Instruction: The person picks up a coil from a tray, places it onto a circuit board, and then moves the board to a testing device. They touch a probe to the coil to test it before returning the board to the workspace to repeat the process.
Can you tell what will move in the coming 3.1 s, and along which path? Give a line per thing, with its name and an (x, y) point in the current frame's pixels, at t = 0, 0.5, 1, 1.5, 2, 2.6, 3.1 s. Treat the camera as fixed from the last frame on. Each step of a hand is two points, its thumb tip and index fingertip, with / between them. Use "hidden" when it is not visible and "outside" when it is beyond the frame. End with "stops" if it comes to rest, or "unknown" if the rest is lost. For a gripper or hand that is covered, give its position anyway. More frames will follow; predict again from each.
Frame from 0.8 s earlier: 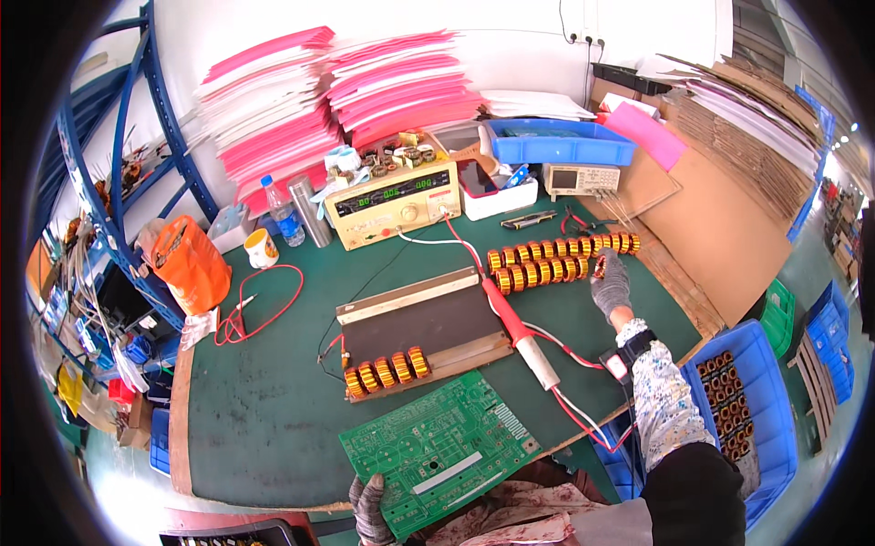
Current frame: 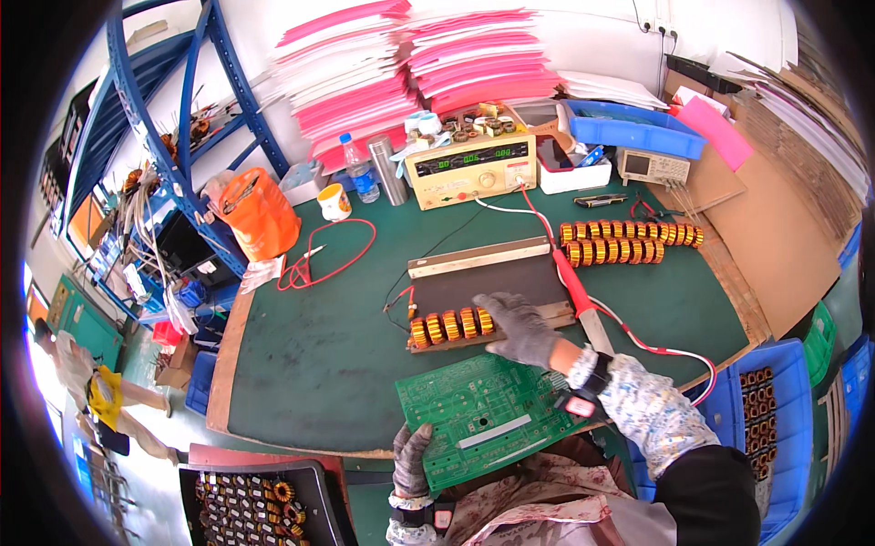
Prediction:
yellow copper-wound toroidal coil: (485, 321) (572, 379) (568, 383) (555, 397) (671, 254) (663, 251) (663, 251)
yellow copper-wound toroidal coil: (468, 324) (468, 324) (468, 324) (468, 324) (468, 324) (468, 324) (510, 338)
left hand: (424, 429)/(433, 413) (424, 429)/(433, 413) (423, 430)/(432, 414) (423, 429)/(432, 414) (414, 432)/(411, 420) (419, 430)/(427, 415) (425, 429)/(431, 414)
right hand: (491, 338)/(483, 298) (557, 386)/(558, 374) (555, 383)/(560, 373) (547, 417)/(545, 383) (664, 264)/(673, 239) (573, 300)/(569, 275) (505, 353)/(506, 331)

